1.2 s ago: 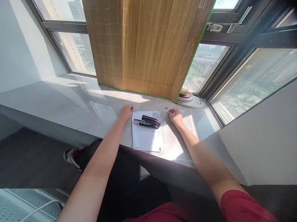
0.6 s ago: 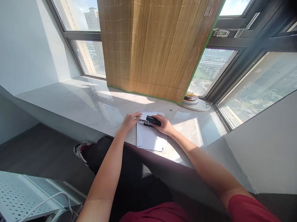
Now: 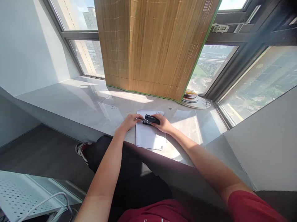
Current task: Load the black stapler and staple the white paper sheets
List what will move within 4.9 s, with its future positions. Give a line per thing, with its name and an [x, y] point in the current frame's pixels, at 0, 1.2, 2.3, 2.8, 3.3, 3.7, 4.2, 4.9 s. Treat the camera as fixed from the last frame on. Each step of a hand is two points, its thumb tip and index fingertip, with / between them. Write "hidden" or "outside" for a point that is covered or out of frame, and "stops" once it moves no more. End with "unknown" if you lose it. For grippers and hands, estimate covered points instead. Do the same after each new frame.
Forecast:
left hand: [140, 120]/[144, 119] [142, 121]/[144, 122] [140, 120]/[143, 120] [140, 121]/[143, 121] [141, 123]/[142, 123] [139, 113]/[139, 114] [140, 115]/[141, 112] [141, 120]/[142, 118]
right hand: [152, 124]/[150, 118] [152, 124]/[150, 118] [152, 124]/[150, 117] [152, 124]/[150, 118] [155, 119]/[154, 114] [154, 120]/[153, 115] [152, 122]/[151, 118] [152, 122]/[150, 117]

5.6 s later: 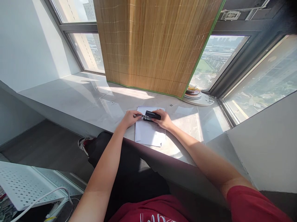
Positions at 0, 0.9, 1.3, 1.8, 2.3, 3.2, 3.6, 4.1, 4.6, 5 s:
black stapler: [152, 116] [156, 116] [150, 115] [159, 121] [169, 123] [169, 123] [169, 123] [151, 118] [185, 126] [181, 132]
white paper sheets: [150, 128] [150, 128] [150, 128] [161, 132] [170, 131] [139, 124] [152, 126] stops
small strip of staples: [171, 105] [171, 105] [171, 105] [171, 105] [158, 103] [137, 100] stops
left hand: [141, 117]/[143, 116] [142, 117]/[143, 115] [140, 112]/[140, 109] [136, 108]/[137, 110] [131, 105]/[133, 107] [115, 103]/[119, 105] [135, 112]/[138, 113] [144, 118]/[145, 115] [144, 119]/[145, 115] [148, 120]/[152, 120]
right hand: [151, 119]/[150, 114] [155, 119]/[154, 114] [148, 118]/[148, 113] [158, 125]/[158, 119] [165, 109]/[166, 107] [137, 106]/[138, 101] [150, 107]/[150, 102] [150, 110]/[147, 110] [180, 128]/[180, 120] [176, 135]/[174, 129]

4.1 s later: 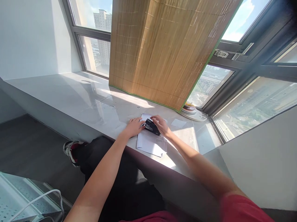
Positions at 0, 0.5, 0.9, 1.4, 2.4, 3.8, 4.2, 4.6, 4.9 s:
black stapler: [152, 127] [183, 138] [178, 144] [177, 143] [175, 143] [170, 140] [169, 140] [166, 140] [166, 139]
left hand: [144, 126]/[145, 123] [144, 127]/[146, 123] [149, 129]/[153, 129] [161, 149]/[164, 141] [169, 149]/[168, 139] [163, 149]/[165, 141] [163, 149]/[164, 141] [163, 149]/[163, 135] [162, 149]/[162, 136]
right hand: [152, 119]/[149, 119] [180, 139]/[179, 132] [176, 147]/[174, 140] [174, 145]/[173, 140] [174, 144]/[172, 139] [171, 143]/[166, 137] [171, 143]/[165, 138] [173, 145]/[163, 138] [173, 145]/[163, 138]

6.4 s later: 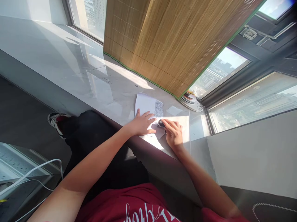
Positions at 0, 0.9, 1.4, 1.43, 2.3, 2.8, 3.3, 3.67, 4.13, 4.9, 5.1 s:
black stapler: [162, 124] [161, 124] [162, 123] [162, 123] [173, 123] [178, 120] [185, 125] [180, 121] [163, 112] [146, 112] [145, 112]
left hand: [155, 131]/[157, 121] [155, 131]/[158, 119] [154, 130]/[157, 119] [154, 130]/[157, 119] [153, 128]/[154, 128] [151, 127]/[152, 129] [150, 122]/[152, 125] [149, 121]/[153, 123] [143, 121]/[148, 124] [119, 96]/[128, 97] [118, 97]/[126, 98]
right hand: [166, 127]/[160, 121] [166, 132]/[156, 122] [165, 129]/[159, 119] [166, 128]/[160, 119] [173, 123]/[173, 118] [178, 121]/[179, 119] [183, 128]/[183, 123] [180, 124]/[180, 122] [162, 113]/[163, 110] [157, 107]/[153, 109] [156, 108]/[152, 111]

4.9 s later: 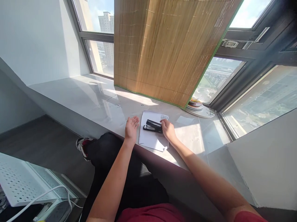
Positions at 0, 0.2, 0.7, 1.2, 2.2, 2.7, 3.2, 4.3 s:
left hand: [129, 117]/[136, 116] [128, 118]/[135, 117] [127, 119]/[132, 118] [128, 118]/[132, 119] [133, 120]/[137, 119] [138, 121]/[139, 120] [138, 121]/[139, 120] [133, 119]/[132, 119]
right hand: [162, 120]/[160, 123] [163, 122]/[160, 125] [160, 122]/[159, 127] [160, 122]/[159, 127] [156, 127]/[149, 125] [156, 129]/[148, 128] [157, 128]/[149, 127] [157, 127]/[153, 124]

